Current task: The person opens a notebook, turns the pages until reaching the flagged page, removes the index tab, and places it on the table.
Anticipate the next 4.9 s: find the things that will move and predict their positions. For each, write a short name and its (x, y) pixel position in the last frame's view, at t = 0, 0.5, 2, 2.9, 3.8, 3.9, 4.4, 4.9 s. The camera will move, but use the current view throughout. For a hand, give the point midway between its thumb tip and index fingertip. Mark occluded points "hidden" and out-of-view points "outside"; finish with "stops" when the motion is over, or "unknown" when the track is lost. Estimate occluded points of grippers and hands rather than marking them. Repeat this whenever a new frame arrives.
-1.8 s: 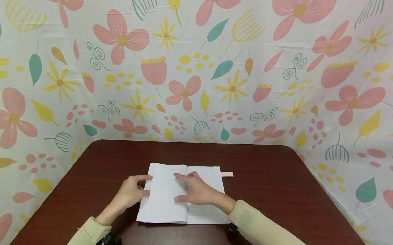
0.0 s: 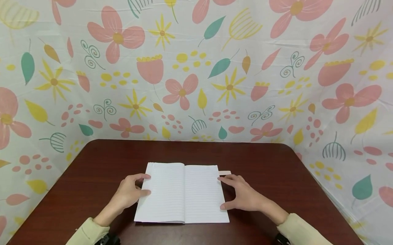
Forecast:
white lined notebook page: (204, 193) (204, 193) (198, 189) (191, 187) (185, 187) (184, 187) (179, 188) (175, 190)
right hand: (225, 192) (225, 194) (213, 191) (202, 185) (194, 182) (193, 182) (187, 184) (182, 184)

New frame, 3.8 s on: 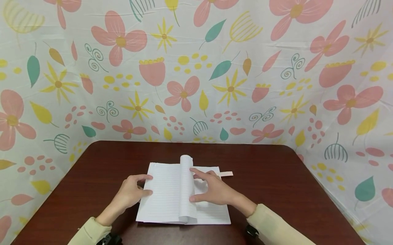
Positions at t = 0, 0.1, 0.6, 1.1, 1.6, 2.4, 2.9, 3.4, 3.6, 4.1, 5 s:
white lined notebook page: (186, 188) (185, 188) (181, 189) (177, 190) (166, 192) stops
right hand: (196, 183) (195, 183) (188, 185) (183, 185) (183, 182) (184, 192) (188, 192) (212, 193) (219, 194) (226, 198) (220, 197)

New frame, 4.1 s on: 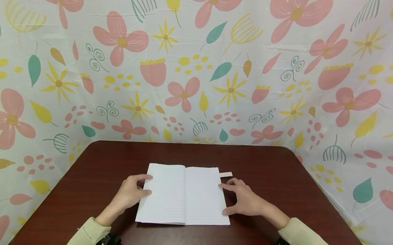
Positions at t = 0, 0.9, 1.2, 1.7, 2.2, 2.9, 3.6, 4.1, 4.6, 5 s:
white lined notebook page: (205, 195) (201, 192) (198, 191) (195, 190) (191, 189) (186, 189) (179, 190) (175, 191) (172, 193) (176, 190)
right hand: (226, 198) (219, 197) (215, 197) (210, 195) (204, 191) (198, 187) (190, 189) (184, 190) (181, 192) (185, 191)

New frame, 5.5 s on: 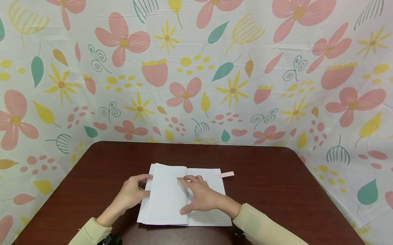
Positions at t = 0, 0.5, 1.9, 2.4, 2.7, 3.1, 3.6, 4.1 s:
left hand: (158, 185) (157, 183) (202, 196) stops
right hand: (185, 194) (185, 195) (230, 173) (228, 174) stops

